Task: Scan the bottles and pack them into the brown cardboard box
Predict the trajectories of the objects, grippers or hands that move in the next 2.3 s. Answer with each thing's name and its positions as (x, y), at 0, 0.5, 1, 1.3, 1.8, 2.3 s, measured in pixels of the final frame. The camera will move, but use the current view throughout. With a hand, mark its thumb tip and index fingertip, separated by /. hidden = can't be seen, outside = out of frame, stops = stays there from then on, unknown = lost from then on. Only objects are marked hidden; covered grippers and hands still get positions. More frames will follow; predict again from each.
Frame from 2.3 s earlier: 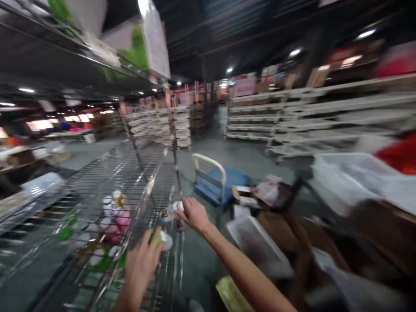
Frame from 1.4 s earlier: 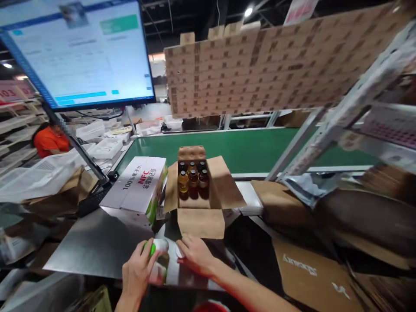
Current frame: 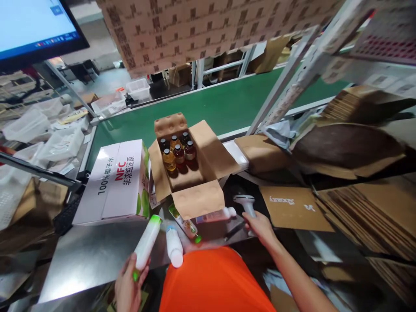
grey handheld barcode scanner: (246, 204) (211, 239) (220, 211) (219, 204) (225, 211) (216, 223)
white bottle with green cap: (147, 244) (150, 218) (153, 189) (170, 166) stops
white-capped bottle with blue base: (174, 245) (174, 245) (174, 245) (174, 245) (184, 234) (160, 261)
right hand: (241, 213)/(245, 219) (227, 261)/(216, 251) (230, 231)/(221, 222) (223, 220)/(219, 212) (228, 222)/(221, 214) (215, 243)/(206, 230)

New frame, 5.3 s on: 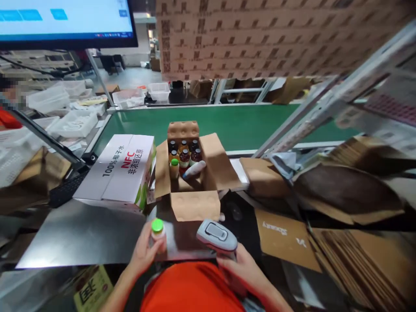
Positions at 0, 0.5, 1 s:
grey handheld barcode scanner: (218, 237) (198, 250) (210, 200)
white bottle with green cap: (157, 237) (135, 225) (152, 200)
left hand: (162, 241)/(159, 225) (114, 216)/(119, 209) (139, 187)/(142, 187)
right hand: (215, 256)/(215, 245) (204, 278)/(187, 261) (210, 212)/(207, 208)

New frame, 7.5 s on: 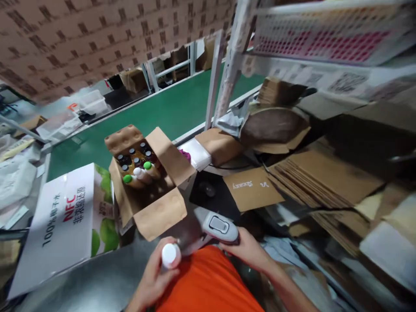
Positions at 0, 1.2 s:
grey handheld barcode scanner: (220, 228) (192, 209)
white-capped bottle with blue base: (170, 257) (120, 203)
left hand: (173, 267)/(171, 244) (110, 209)/(115, 190)
right hand: (220, 245)/(216, 236) (194, 219)/(192, 205)

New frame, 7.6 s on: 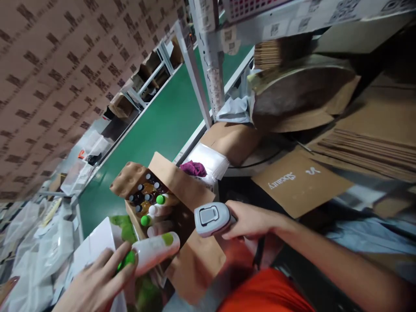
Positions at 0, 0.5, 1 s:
grey handheld barcode scanner: (213, 218) (237, 217) (248, 250)
white bottle with green cap: (151, 252) (166, 222) (166, 220)
left hand: (113, 266)/(137, 254) (157, 222)/(162, 210) (131, 237)/(133, 231)
right hand: (225, 240)/(220, 234) (243, 244)/(230, 228) (265, 285)/(248, 251)

